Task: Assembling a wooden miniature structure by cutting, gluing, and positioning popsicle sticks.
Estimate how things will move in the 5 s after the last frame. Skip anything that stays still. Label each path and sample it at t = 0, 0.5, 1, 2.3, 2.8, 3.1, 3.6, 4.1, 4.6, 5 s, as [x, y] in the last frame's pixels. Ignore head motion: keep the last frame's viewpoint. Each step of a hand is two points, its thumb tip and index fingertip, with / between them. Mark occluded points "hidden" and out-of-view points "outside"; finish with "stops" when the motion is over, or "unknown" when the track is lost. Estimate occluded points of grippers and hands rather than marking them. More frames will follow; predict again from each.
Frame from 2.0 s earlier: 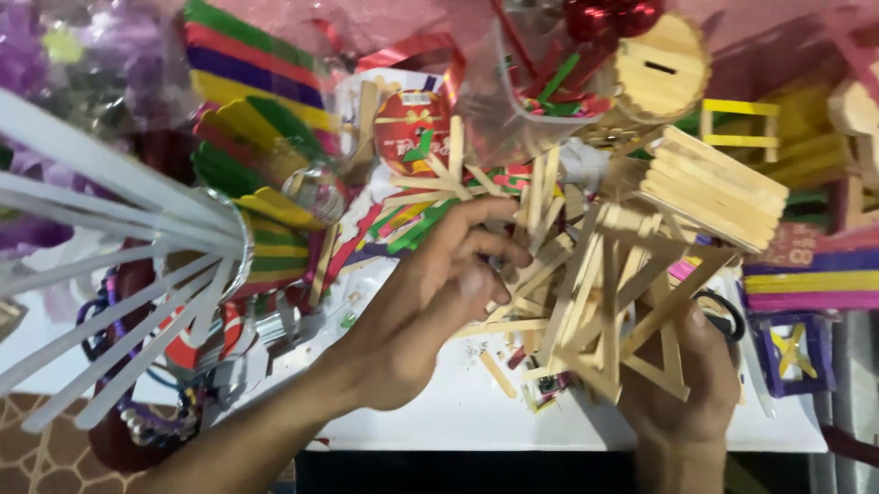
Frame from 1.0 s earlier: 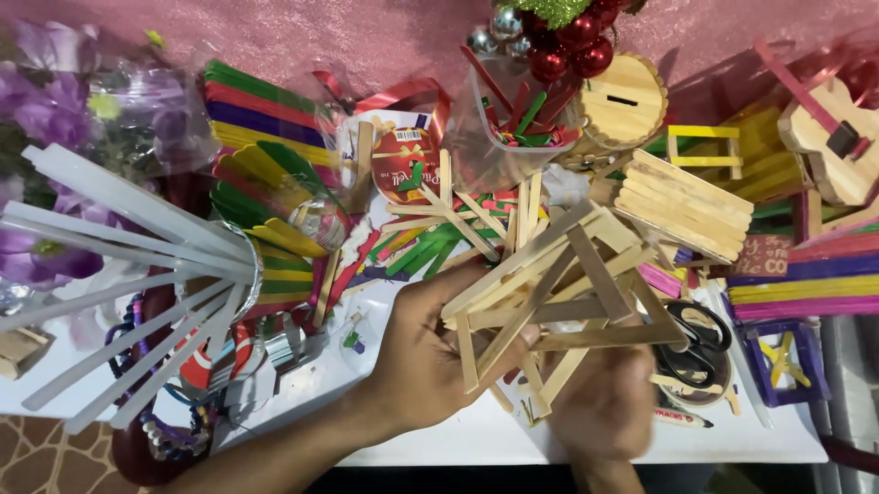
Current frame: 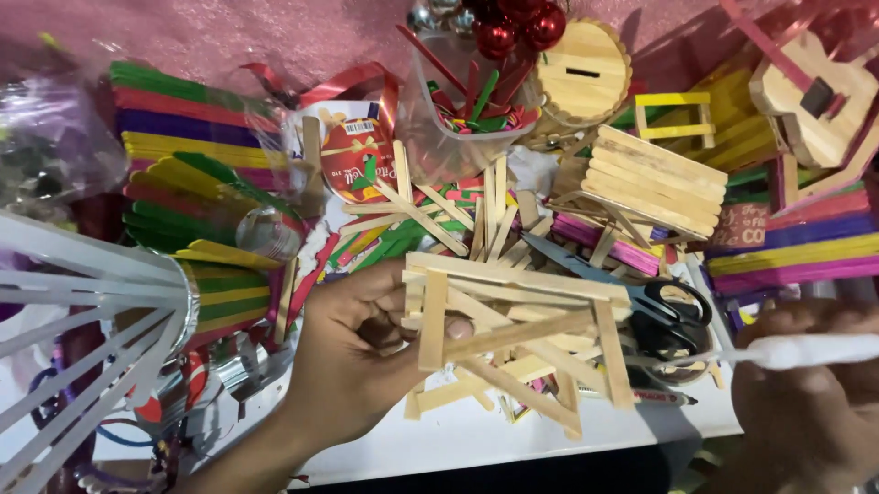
wooden popsicle-stick structure with triangular side frames: [515, 329] [512, 324] [510, 317] [507, 313] [509, 314] [508, 313] [500, 303] [475, 271] [420, 221] [356, 179]
small white glue bottle with long nozzle: [803, 353] [784, 393] [769, 399] [767, 403] [769, 416] [768, 414] [786, 355] [720, 403] [613, 440] [383, 366]
left hand: [466, 335]/[465, 305] [468, 341]/[452, 317] [465, 323]/[467, 304] [462, 321]/[421, 336] [462, 325]/[430, 335] [462, 321]/[430, 335] [467, 318]/[472, 284] [451, 300]/[442, 249] [400, 259]/[376, 198] [330, 229]/[291, 153]
right hand: [802, 358]/[836, 328] [784, 373]/[769, 395] [785, 388]/[744, 394] [778, 390]/[734, 386] [757, 395]/[760, 396] [762, 406]/[765, 397] [796, 372]/[798, 322] [688, 406]/[746, 411] [602, 437]/[652, 425] [410, 355]/[432, 319]

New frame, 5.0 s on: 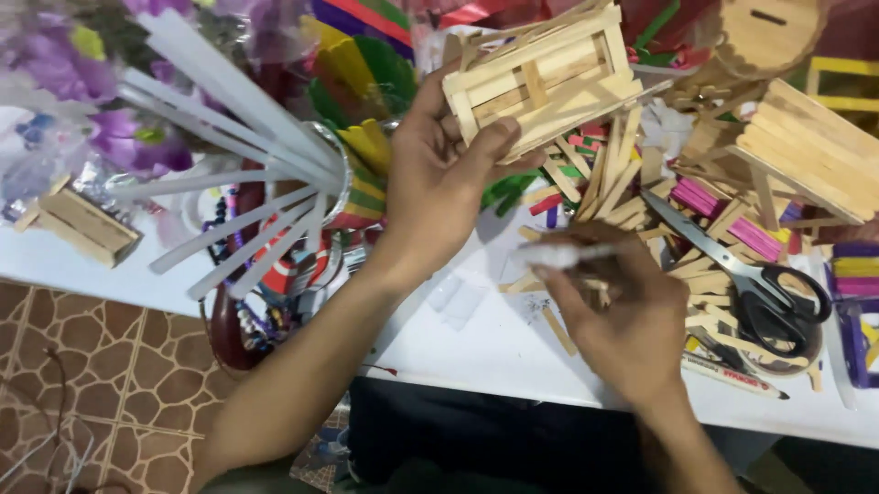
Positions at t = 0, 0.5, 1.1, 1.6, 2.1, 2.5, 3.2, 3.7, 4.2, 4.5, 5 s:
wooden popsicle-stick structure with triangular side frames: [543, 82] [527, 68] [558, 46] outside [813, 238] [792, 249] [814, 290] [841, 311] [855, 326] [797, 348] [774, 412]
small white glue bottle with long nozzle: [554, 255] [530, 239] [507, 224] stops
left hand: [510, 126]/[478, 50] [497, 113]/[473, 51] [529, 87]/outside [820, 281]/[834, 144] [765, 250]/[762, 154] [753, 259]/[742, 171] [760, 298]/[782, 211] [749, 327]/[810, 233] [757, 334]/[814, 257] [711, 343]/[796, 277] [711, 351]/[791, 303]
right hand: [538, 272]/[570, 241] [494, 249]/[506, 188] [831, 282]/[820, 273] [693, 321]/[698, 272] [809, 257]/[795, 178] outside outside outside outside outside outside

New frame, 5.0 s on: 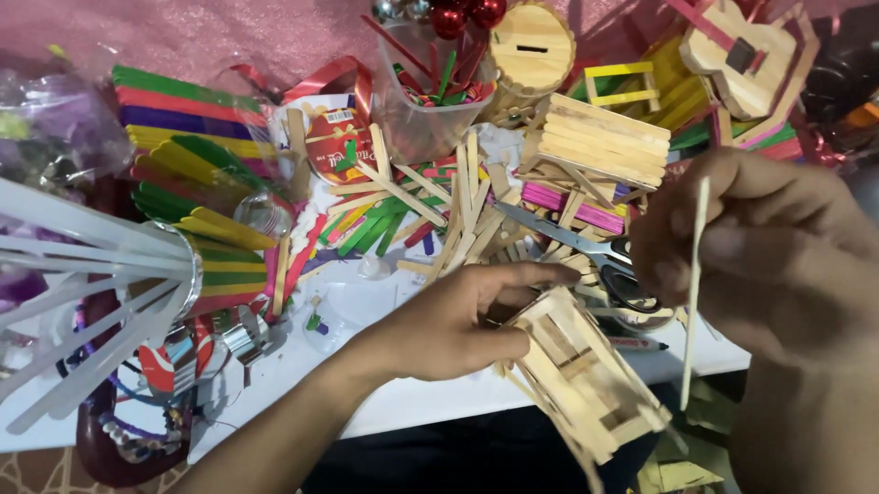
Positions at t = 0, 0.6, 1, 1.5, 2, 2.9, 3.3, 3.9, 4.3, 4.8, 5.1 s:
wooden popsicle-stick structure with triangular side frames: [588, 377] [549, 348] [547, 344] [580, 276] [572, 231] [590, 250] [586, 246] [590, 246] [589, 243] [572, 233] [567, 222]
single plain popsicle stick: [694, 291] [646, 231] hidden hidden hidden [653, 230] [614, 250] [607, 256] [602, 258] [569, 216] [595, 213]
left hand: [530, 340]/[584, 280] [524, 288]/[540, 282] [520, 271]/[532, 281] [466, 203]/[527, 223] [524, 262]/[521, 199] [527, 271]/[532, 197] [525, 270]/[530, 196] [528, 272]/[536, 198] [522, 266]/[533, 199] [519, 252]/[525, 192] [493, 246]/[507, 236]
right hand: [699, 246]/[677, 250] [652, 256]/[624, 229] [578, 324]/[538, 269] [597, 276]/[586, 237] [604, 258]/[642, 221] [738, 198]/[756, 186] [685, 205]/[693, 186] [682, 207]/[687, 178] [661, 199]/[676, 176] [661, 185]/[661, 189] [795, 174]/[722, 170]

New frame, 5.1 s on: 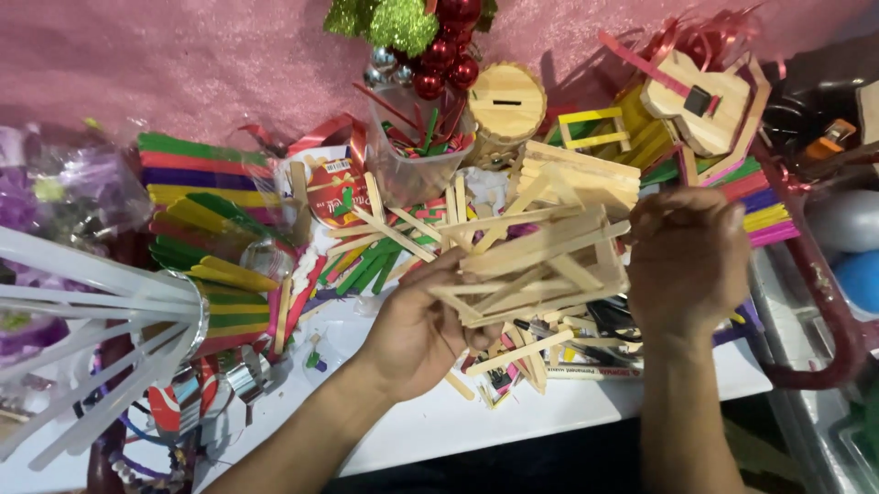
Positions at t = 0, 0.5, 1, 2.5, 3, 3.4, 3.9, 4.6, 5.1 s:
wooden popsicle-stick structure with triangular side frames: [538, 258] [483, 242] [444, 292] [538, 290] [525, 298] [528, 299] [536, 288] stops
left hand: [472, 282]/[485, 272] [448, 277]/[451, 265] [439, 294]/[443, 283] [484, 300]/[484, 244] [472, 310]/[472, 262] [470, 308]/[472, 258] [477, 292]/[475, 247] [483, 294]/[480, 249] [482, 289]/[484, 250]
right hand: [731, 210]/[671, 208] [685, 232]/[643, 234] [624, 254]/[605, 260] [618, 263]/[604, 232] [587, 271]/[575, 237] [587, 268]/[579, 255] [609, 268]/[602, 259] [609, 266]/[610, 268] [607, 268]/[610, 271]

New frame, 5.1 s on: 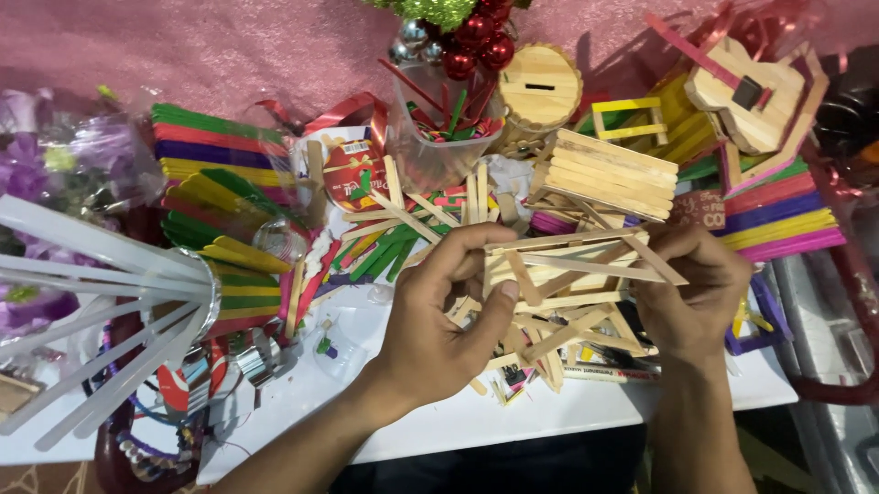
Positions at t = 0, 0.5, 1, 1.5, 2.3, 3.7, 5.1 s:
wooden popsicle-stick structure with triangular side frames: [567, 284] [570, 282] [572, 289] [561, 288] [566, 286] [558, 288] [553, 300]
left hand: [513, 283]/[517, 242] [516, 287]/[521, 246] [519, 290]/[521, 248] [511, 289]/[515, 246] [519, 287]/[512, 240] [527, 292]/[520, 258] [533, 314]/[544, 256]
right hand: [643, 266]/[644, 270] [639, 261]/[641, 269] [641, 273]/[631, 244] [628, 277]/[623, 265] [635, 261]/[641, 264] [631, 272]/[636, 272] [629, 274]/[625, 282]

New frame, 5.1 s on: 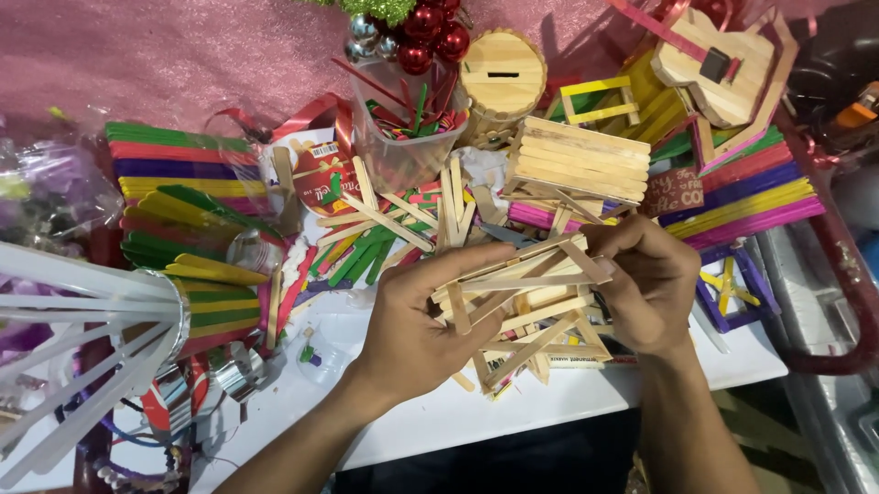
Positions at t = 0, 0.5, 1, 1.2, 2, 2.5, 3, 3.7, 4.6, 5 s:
single plain popsicle stick: hidden hidden [552, 254] [608, 264] [538, 288] [513, 273] [511, 255] [550, 258] [544, 298] [546, 299]
black-handled scissors: [511, 237] [511, 237] [511, 237] [511, 237] [511, 237] [597, 273] [635, 281] [716, 352] [635, 344] [636, 341]
left hand: [502, 311]/[508, 251] [511, 300]/[505, 249] [498, 287]/[491, 239] [501, 296]/[507, 261] [522, 311]/[511, 294] [490, 282]/[491, 254] [483, 277]/[506, 238] [538, 267]/[546, 256] [547, 301]/[554, 289] [550, 300]/[558, 291]
right hand: [599, 262]/[596, 271] [603, 256]/[604, 268] [637, 238]/[631, 246] [700, 249]/[692, 254] [625, 270]/[619, 275] [629, 309]/[622, 251] [650, 310]/[634, 237] [709, 422]/[660, 334] [633, 419]/[578, 339] [634, 423]/[579, 342]

